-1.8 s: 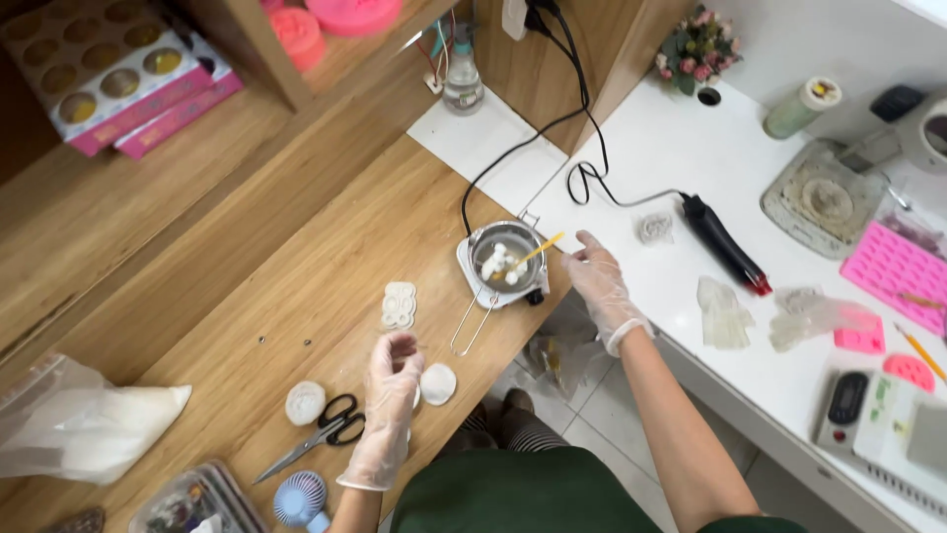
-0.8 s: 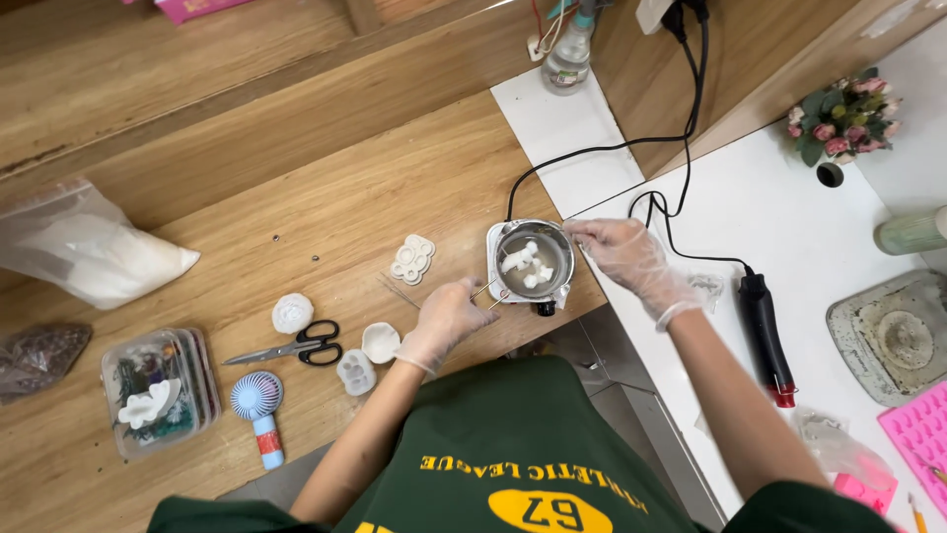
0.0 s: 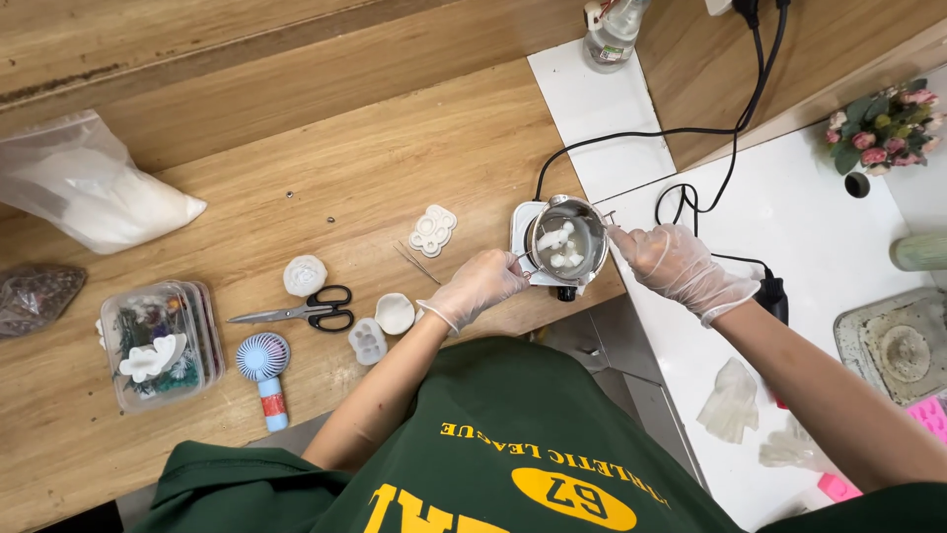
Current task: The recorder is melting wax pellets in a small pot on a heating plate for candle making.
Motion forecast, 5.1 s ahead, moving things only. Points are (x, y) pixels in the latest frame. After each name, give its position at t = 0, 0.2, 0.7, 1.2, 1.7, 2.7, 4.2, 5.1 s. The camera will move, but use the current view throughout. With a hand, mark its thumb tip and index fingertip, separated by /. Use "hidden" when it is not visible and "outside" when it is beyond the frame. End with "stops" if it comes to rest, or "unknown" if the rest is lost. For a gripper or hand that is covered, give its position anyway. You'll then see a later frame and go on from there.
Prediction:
small steel melting pot with wire handle: (567, 241) (566, 240) (571, 238) (572, 240) (570, 238) (565, 246) (533, 236) (538, 237)
thin gold stirring spoon: (601, 225) (598, 226) (594, 229) (592, 236) (591, 245) (593, 277) (549, 249) (563, 265)
right hand: (637, 244)/(615, 225) (631, 247)/(614, 224) (636, 255)/(618, 229) (635, 266)/(632, 259) (632, 271)/(631, 270) (619, 288)/(602, 286) (570, 270)/(557, 260) (560, 275)/(549, 269)

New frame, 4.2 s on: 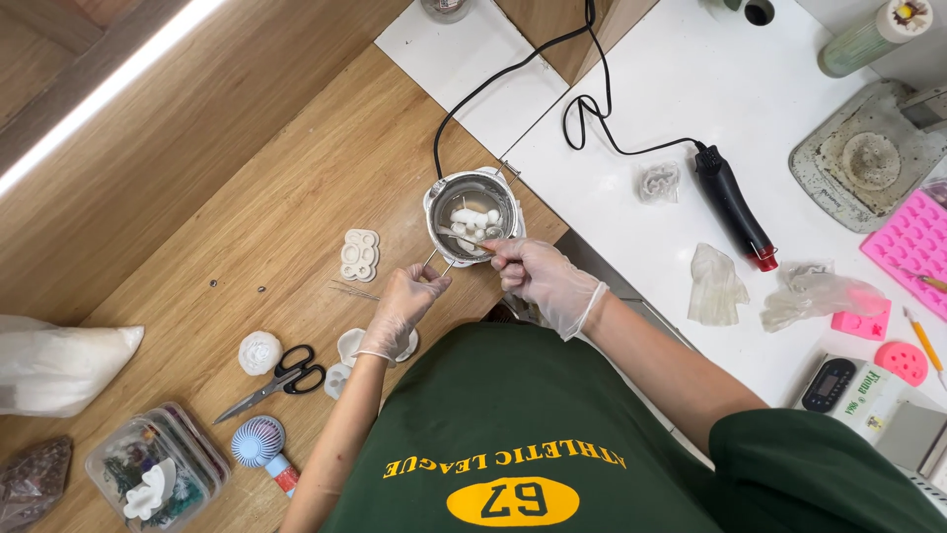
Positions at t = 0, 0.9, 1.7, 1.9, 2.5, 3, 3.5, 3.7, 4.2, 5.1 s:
thin gold stirring spoon: (468, 240) (487, 249) (460, 229) (459, 223) (465, 218) (459, 219) (462, 219) (459, 217) (474, 210) (496, 194)
right hand: (496, 251)/(484, 245) (489, 260)/(478, 257) (463, 258)/(460, 241) (463, 251)/(463, 234) (469, 222)/(460, 226) (462, 232)/(460, 231) (476, 229)/(465, 227) (476, 233)/(467, 230) (475, 239)/(472, 233) (519, 193)/(509, 184)

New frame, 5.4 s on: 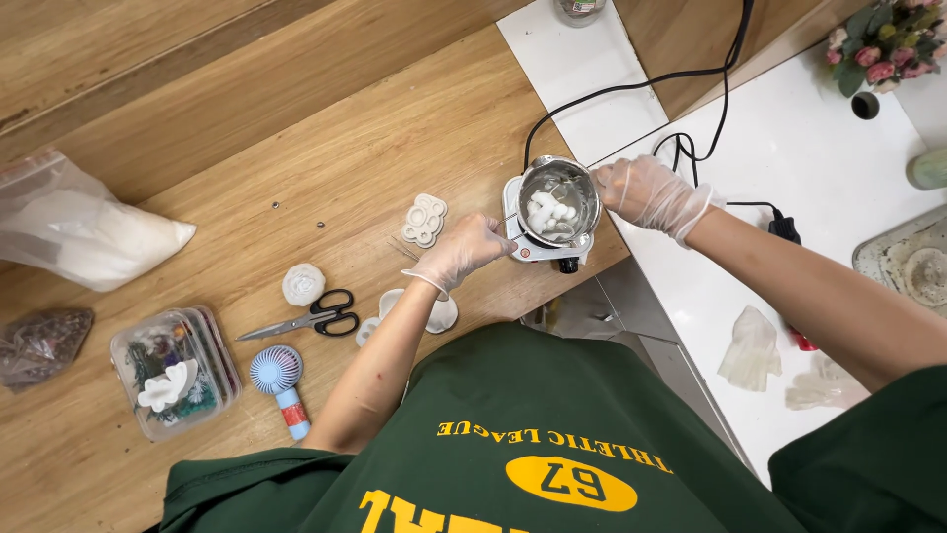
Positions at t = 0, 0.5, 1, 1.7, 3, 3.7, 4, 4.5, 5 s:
thin gold stirring spoon: (586, 184) (592, 215) (585, 198) (579, 205) (582, 196) (574, 205) stops
left hand: (513, 247)/(503, 249) (515, 248)/(499, 253) (521, 247)/(494, 217) (496, 254)/(488, 222) stops
right hand: (615, 189)/(608, 176) (604, 221)/(598, 221) (598, 194)/(596, 192) (602, 208)/(594, 206) (607, 203)/(597, 199) (596, 206)/(586, 202) (608, 202)/(597, 202) stops

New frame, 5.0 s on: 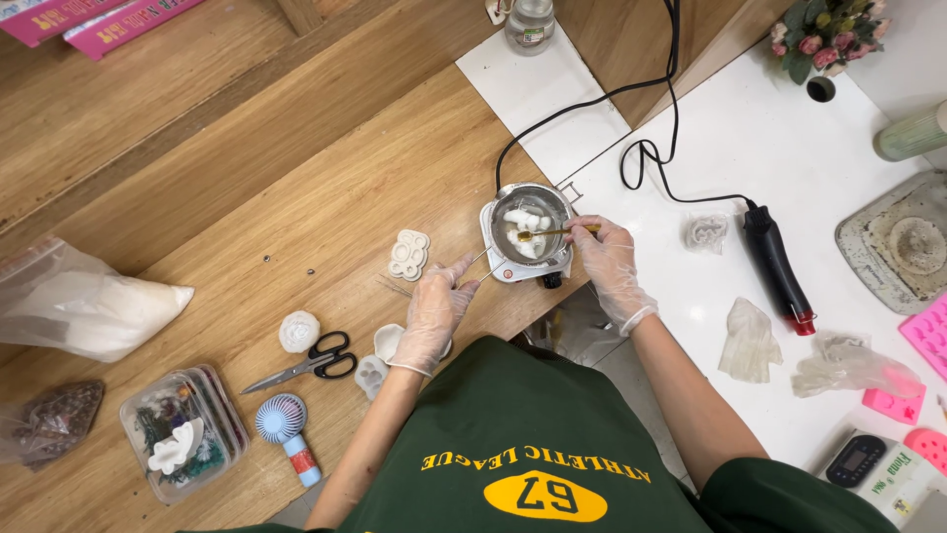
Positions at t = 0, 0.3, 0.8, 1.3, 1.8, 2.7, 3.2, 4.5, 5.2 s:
thin gold stirring spoon: (552, 231) (550, 232) (559, 232) (558, 229) (557, 206) (530, 221) (568, 206) (572, 214) (550, 216)
right hand: (575, 228)/(568, 227) (572, 226)/(563, 227) (577, 228)/(571, 229) (573, 234)/(564, 236) (568, 202)/(558, 202) (547, 220)/(540, 218) (585, 207)/(576, 210) (587, 210)/(580, 216) (565, 220)/(556, 221)

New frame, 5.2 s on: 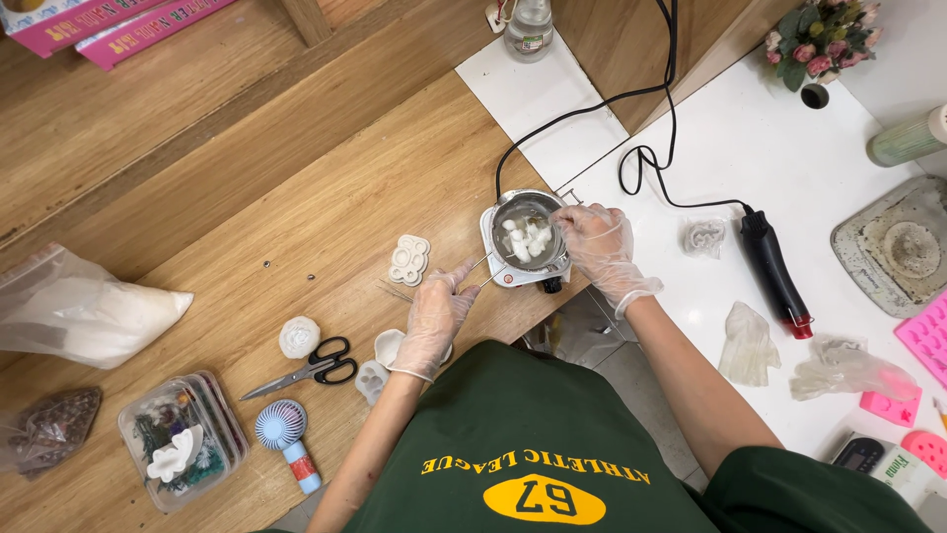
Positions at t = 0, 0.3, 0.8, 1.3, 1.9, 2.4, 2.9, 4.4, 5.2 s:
thin gold stirring spoon: (549, 219) (552, 220) (551, 220) (552, 239) (558, 233) (555, 235) (549, 241) (555, 254) (563, 231)
right hand: (564, 223)/(555, 224) (569, 220)/(560, 222) (565, 219)/(557, 221) (568, 232)/(564, 238) (579, 226)/(571, 229) (574, 230)/(567, 233) (572, 235)/(563, 235) (571, 252)/(563, 254) (579, 226)/(568, 229)

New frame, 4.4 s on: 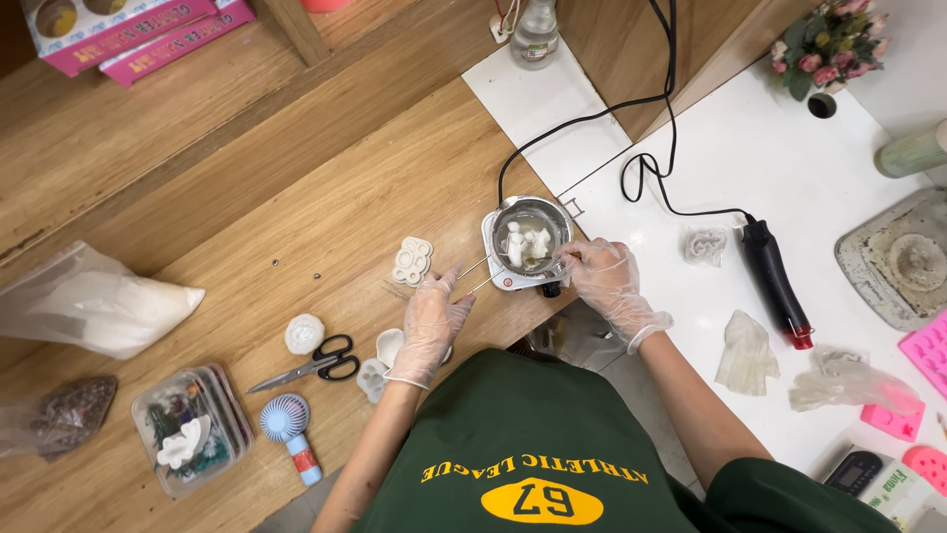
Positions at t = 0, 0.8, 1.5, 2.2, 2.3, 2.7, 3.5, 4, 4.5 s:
thin gold stirring spoon: (550, 261) (558, 238) (552, 239) (537, 239) (535, 239) (533, 239) (512, 246) (499, 251) (525, 244)
right hand: (566, 259)/(558, 260) (574, 234)/(563, 236) (569, 241)/(562, 243) (551, 246)/(545, 245) (552, 244)/(545, 243) (550, 246)/(542, 243) (493, 275)/(493, 274) (501, 285)/(500, 282) (548, 246)/(539, 244)

